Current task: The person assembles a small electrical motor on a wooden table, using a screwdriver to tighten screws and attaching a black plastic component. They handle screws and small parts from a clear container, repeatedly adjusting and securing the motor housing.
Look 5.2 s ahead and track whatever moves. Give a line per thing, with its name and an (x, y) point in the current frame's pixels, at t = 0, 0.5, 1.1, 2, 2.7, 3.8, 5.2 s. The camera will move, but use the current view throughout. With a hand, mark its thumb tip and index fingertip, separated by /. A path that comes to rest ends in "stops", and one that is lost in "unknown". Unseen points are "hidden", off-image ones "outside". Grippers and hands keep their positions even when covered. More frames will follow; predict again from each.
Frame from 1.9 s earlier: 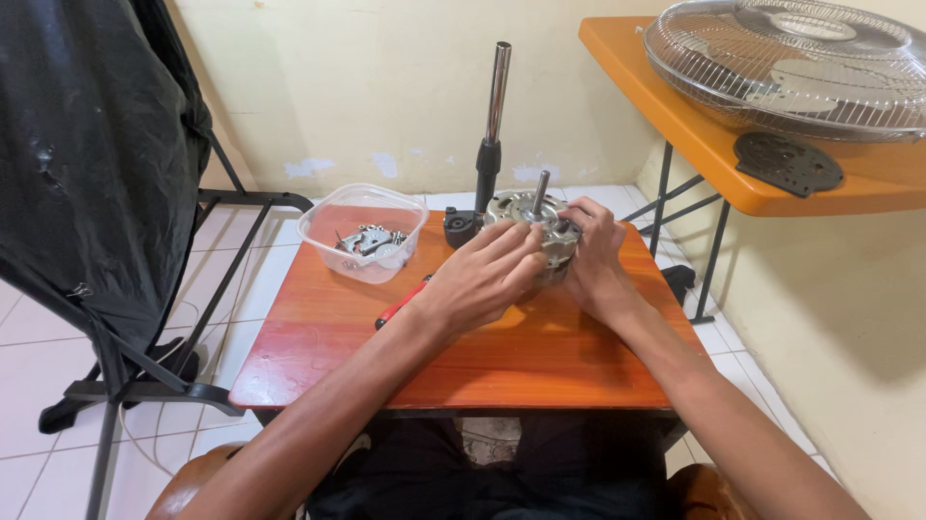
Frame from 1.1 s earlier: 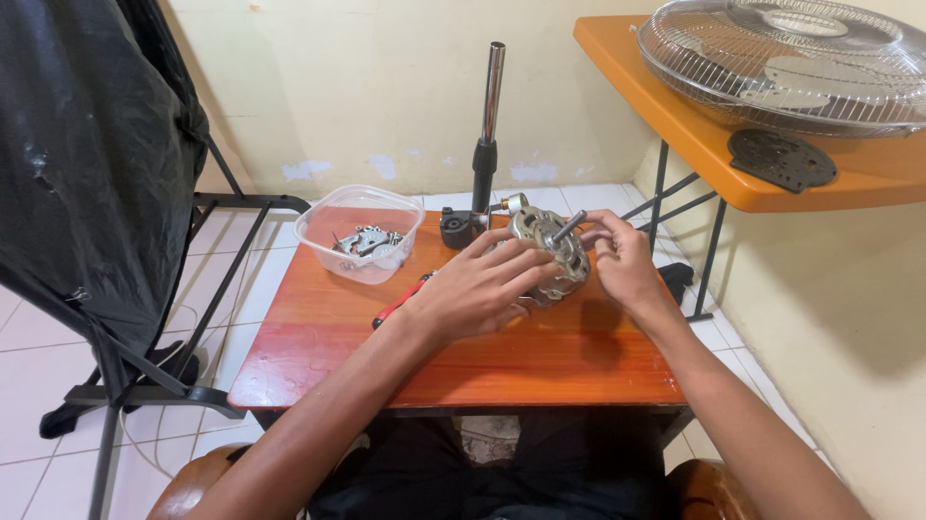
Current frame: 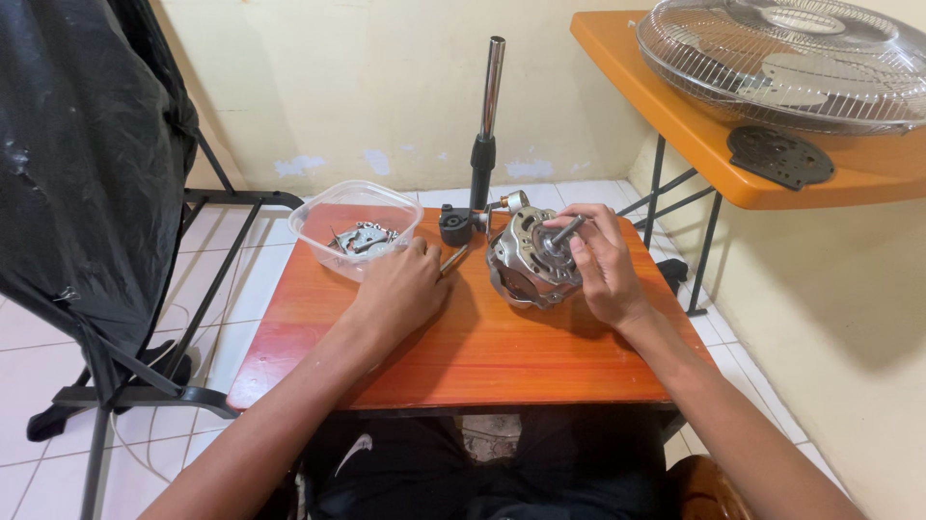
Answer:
red and black screwdriver: (449, 264) (444, 245) (456, 239) (449, 222) (452, 196) (588, 169) (590, 139)
left hand: (452, 276)/(428, 268) (451, 226)/(429, 209) (469, 253)/(453, 215) (431, 215)/(426, 202) (450, 172)/(416, 149) (560, 217)/(633, 106) (564, 172)/(639, 62)
right hand: (574, 240)/(550, 228) (581, 240)/(549, 227) (528, 311)/(552, 210) (529, 314)/(569, 205) (530, 315)/(566, 209) (535, 314)/(564, 217) (549, 283)/(557, 214)

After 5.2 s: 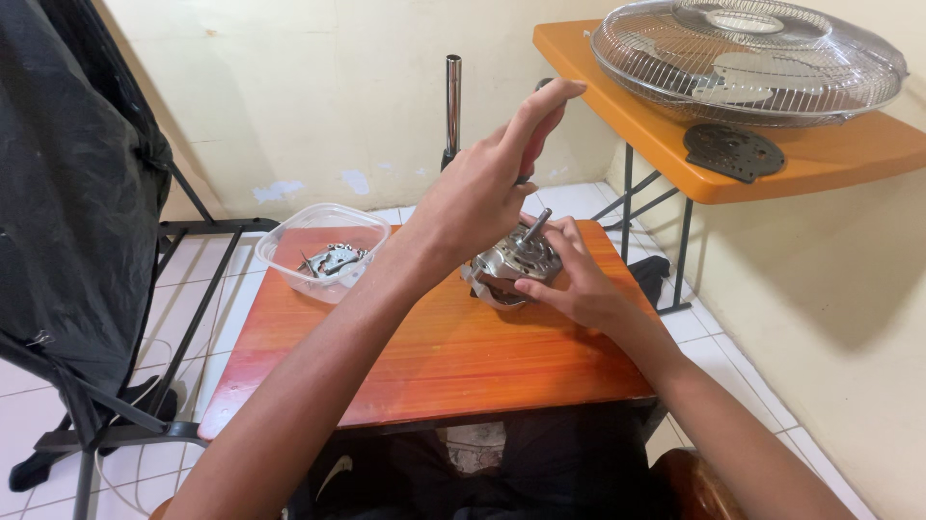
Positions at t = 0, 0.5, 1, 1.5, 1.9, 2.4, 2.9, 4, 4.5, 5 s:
silver electric fan motor: (515, 266) (513, 263) (509, 263) (512, 262) (512, 264) (511, 259) (511, 260) (520, 257) (534, 257) (533, 259)
red and black screwdriver: (532, 150) (518, 156) (497, 134) (429, 196) (446, 279) (446, 287) (428, 297) stops
black plastic mount component: (425, 243) (425, 243) (425, 243) (425, 243) (425, 243) (425, 243) (443, 236) (434, 187) (434, 205) (450, 224)
left hand: (519, 181)/(572, 76) (506, 198)/(550, 100) (514, 170)/(502, 41) (441, 231)/(418, 121) (436, 303)/(440, 245) (446, 301)/(433, 270) (448, 250)/(430, 227) (450, 206)/(443, 179) (458, 218)/(446, 198) (473, 242)/(459, 218)
right hand: (518, 288)/(523, 221) (513, 304)/(520, 220) (505, 322)/(528, 219) (498, 320)/(544, 211) (501, 324)/(534, 220) (519, 310)/(537, 223) (509, 316)/(537, 224) (540, 308)/(529, 232) (542, 322)/(563, 235) (547, 201)/(551, 242)

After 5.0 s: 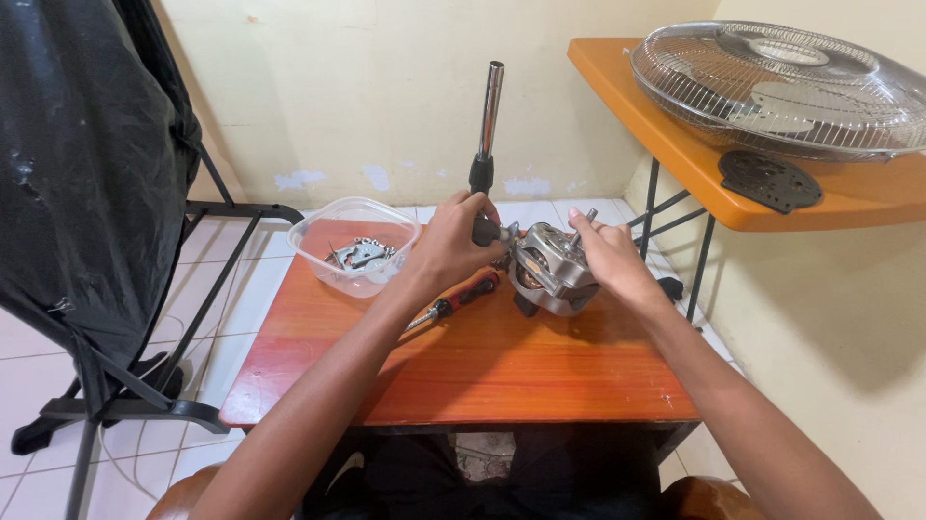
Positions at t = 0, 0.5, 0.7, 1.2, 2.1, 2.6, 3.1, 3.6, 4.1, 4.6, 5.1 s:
silver electric fan motor: (556, 269) (565, 271) (577, 275) (573, 279) (568, 275) (564, 257) (563, 271) (552, 292) stops
black plastic mount component: (485, 228) (490, 210) (487, 204) (484, 199) (477, 202) (464, 190) (461, 196) (468, 197) (475, 213) (538, 217) (554, 215)
left hand: (501, 247)/(488, 222) (508, 227)/(500, 200) (505, 222)/(499, 193) (503, 215)/(497, 186) (501, 218)/(489, 191) (483, 203)/(477, 175) (479, 207)/(474, 180) (489, 213)/(482, 180) (499, 232)/(496, 200) (544, 247)/(559, 197) (541, 240)/(568, 203)
right hand: (574, 213)/(574, 253) (598, 230)/(581, 230) (617, 228)/(581, 230) (621, 248)/(582, 223) (611, 240)/(600, 255) (605, 239)/(577, 220) (594, 286)/(587, 232) (599, 332)/(571, 271) (606, 332)/(604, 234) (591, 326)/(595, 229) (571, 316)/(582, 230)

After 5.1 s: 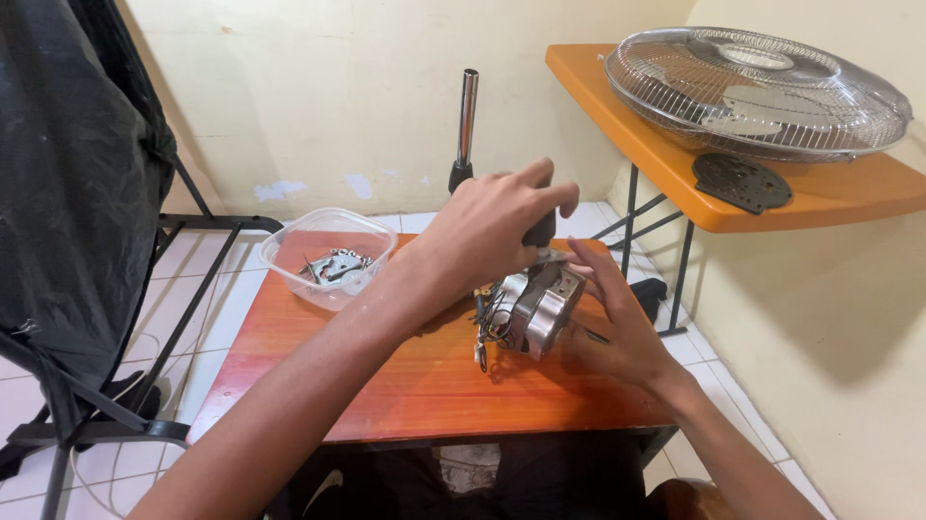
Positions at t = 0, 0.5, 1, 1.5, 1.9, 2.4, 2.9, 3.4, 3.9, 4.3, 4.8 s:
silver electric fan motor: (535, 309) (545, 300) (535, 310) (535, 310) (533, 314) (537, 312) (539, 322) (546, 319) (544, 318) (541, 324) (552, 324)
black plastic mount component: (540, 227) (545, 172) (565, 186) (575, 190) (570, 193) (527, 212) (535, 212) (517, 210) (537, 222) (557, 227) (589, 217)
left hand: (528, 252)/(554, 214) (564, 201)/(545, 173) (585, 247)/(555, 197) (612, 198)/(551, 188) (616, 203)/(544, 231) (556, 222)/(543, 209) (580, 257)/(518, 202) (573, 224)/(508, 216) (553, 260)/(509, 219) (573, 255)/(539, 213) (624, 235)/(580, 200)
right hand: (560, 328)/(569, 241) (555, 275)/(564, 223) (516, 290)/(529, 266) (516, 335)/(529, 256) (500, 320)/(511, 286) (518, 331)/(521, 287) (540, 338)/(521, 301) (544, 332)/(547, 276) (546, 309)/(543, 301) (550, 385)/(546, 292) (565, 364)/(557, 291)

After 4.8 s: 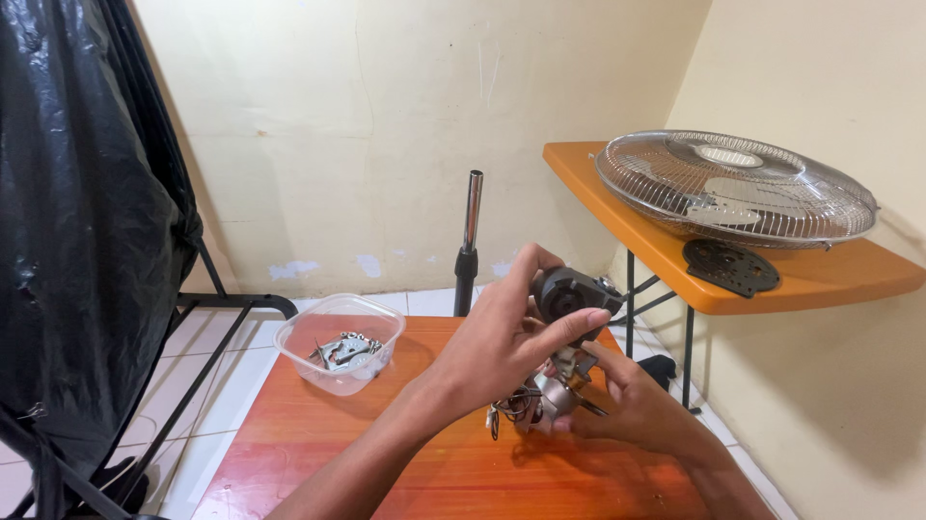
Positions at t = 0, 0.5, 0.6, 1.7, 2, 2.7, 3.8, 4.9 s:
black plastic mount component: (573, 296) (570, 310) (570, 304) (540, 304) (551, 310) (558, 294) (559, 326) (576, 317)
left hand: (603, 313)/(565, 280) (594, 337)/(557, 283) (597, 332)/(555, 279) (560, 333)/(510, 307) (581, 341)/(536, 290) (590, 319)/(534, 274) (559, 307)/(535, 295) (414, 345)/(391, 363)
right hand: (564, 430)/(554, 357) (543, 416)/(539, 380) (542, 389)/(542, 358) (562, 357)/(541, 333) (520, 399)/(534, 353) (601, 330)/(582, 310) (548, 374)/(546, 337) (548, 354)/(548, 322)

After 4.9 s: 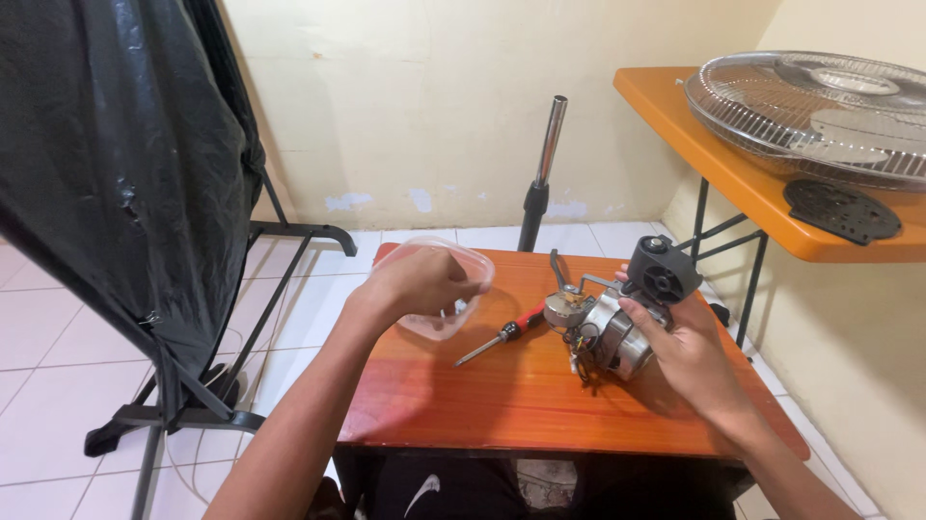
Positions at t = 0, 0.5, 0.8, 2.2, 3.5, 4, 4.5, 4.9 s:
clear plastic parts container: (437, 289) (437, 289) (437, 289) (458, 272) (468, 287) (459, 281) stops
left hand: (478, 292)/(452, 308) (421, 279)/(437, 275) (429, 295)/(446, 283) (424, 234)/(428, 214) (455, 286)/(476, 260) (469, 305)/(444, 305) (474, 310)/(446, 306) (459, 293)/(460, 281)

